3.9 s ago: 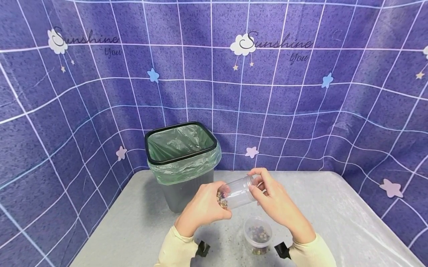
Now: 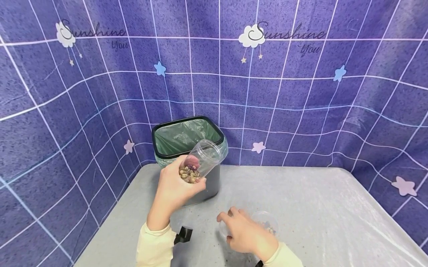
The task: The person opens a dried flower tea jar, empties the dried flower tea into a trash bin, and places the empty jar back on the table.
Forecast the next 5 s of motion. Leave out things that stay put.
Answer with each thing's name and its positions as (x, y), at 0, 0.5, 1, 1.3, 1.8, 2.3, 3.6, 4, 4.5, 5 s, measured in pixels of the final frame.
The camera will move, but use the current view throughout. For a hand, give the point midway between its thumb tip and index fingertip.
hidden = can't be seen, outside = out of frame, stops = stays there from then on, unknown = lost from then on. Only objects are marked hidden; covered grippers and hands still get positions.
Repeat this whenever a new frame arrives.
clear plastic tea jar: (199, 161) (183, 156) (170, 154) (165, 153) (160, 153) (155, 153) stops
clear round jar lid: (227, 228) (227, 233) (228, 235) (228, 236) (228, 236) (228, 236) (232, 237) stops
left hand: (197, 172) (184, 167) (172, 164) (167, 163) (163, 162) (159, 161) stops
right hand: (219, 230) (221, 236) (221, 239) (222, 240) (223, 241) (220, 239) (212, 150) (202, 149) stops

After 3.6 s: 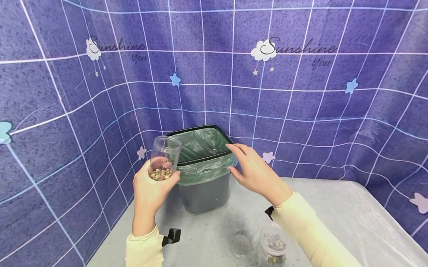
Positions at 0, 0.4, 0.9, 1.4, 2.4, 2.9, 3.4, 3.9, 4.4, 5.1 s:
clear plastic tea jar: (165, 159) (165, 159) (165, 159) (167, 159) (170, 133) (174, 122) (178, 122) (181, 125) (183, 128) (184, 132)
left hand: (169, 166) (168, 166) (169, 167) (170, 165) (169, 144) (168, 134) (168, 133) (169, 135) stops
right hand: (224, 157) (214, 156) (213, 157) stops

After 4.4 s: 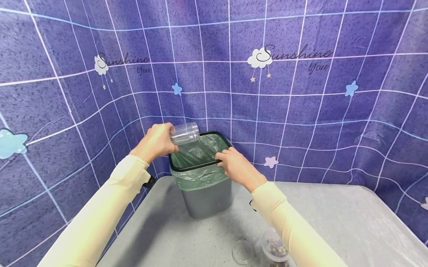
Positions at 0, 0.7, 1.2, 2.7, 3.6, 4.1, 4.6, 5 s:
clear plastic tea jar: (183, 134) (184, 138) (186, 138) (185, 140) (186, 139) (188, 140) stops
left hand: (170, 142) (169, 143) (170, 143) (169, 138) (173, 133) (179, 131) (178, 133) (176, 135)

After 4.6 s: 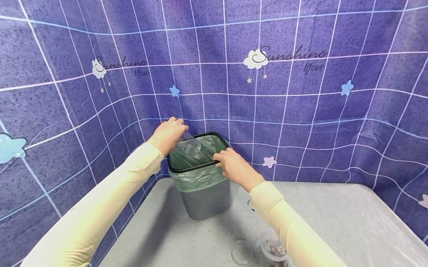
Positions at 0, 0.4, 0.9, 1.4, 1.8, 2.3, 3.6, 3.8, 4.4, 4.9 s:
clear plastic tea jar: (187, 142) (188, 142) (185, 141) (183, 135) (182, 133) (186, 134) (191, 149) (188, 152) (190, 161) (195, 171)
left hand: (176, 134) (174, 136) (170, 137) (164, 137) (164, 138) (174, 139) (185, 154) (185, 157) (186, 167) (192, 177)
right hand: (214, 165) (214, 165) (211, 164) (211, 163) (213, 162) (223, 160) (230, 198) (229, 202) (230, 208) (230, 211)

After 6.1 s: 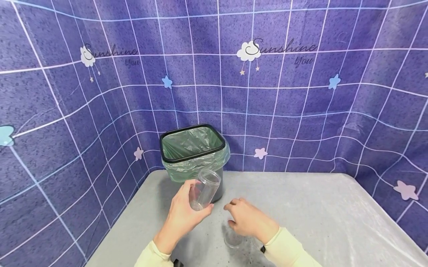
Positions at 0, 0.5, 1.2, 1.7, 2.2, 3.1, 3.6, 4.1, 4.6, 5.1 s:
clear plastic tea jar: (204, 190) (208, 200) (209, 207) (209, 212) (208, 217) (208, 225) stops
left hand: (202, 195) (206, 205) (208, 212) (209, 218) (209, 222) (209, 229) (208, 226) (203, 215) (207, 209) (227, 209)
right hand: (223, 215) (223, 220) (222, 226) (223, 227) (224, 229) (226, 227) (227, 222) (235, 213) (250, 206) (266, 206)

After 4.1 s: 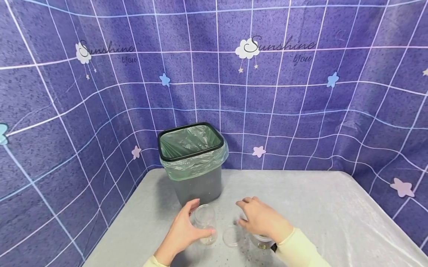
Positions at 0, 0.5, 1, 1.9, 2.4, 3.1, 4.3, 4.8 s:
clear lidded jar of dried flowers: (261, 236) (261, 236) (261, 236) (261, 236) (261, 236) (263, 228) (264, 226) (265, 218)
left hand: (202, 214) (205, 207) (226, 207) (254, 227) (255, 231) (257, 233) (258, 230) (259, 223)
right hand: (233, 212) (248, 204) (265, 204) (282, 207) (283, 209) (284, 209) (280, 202) (277, 191)

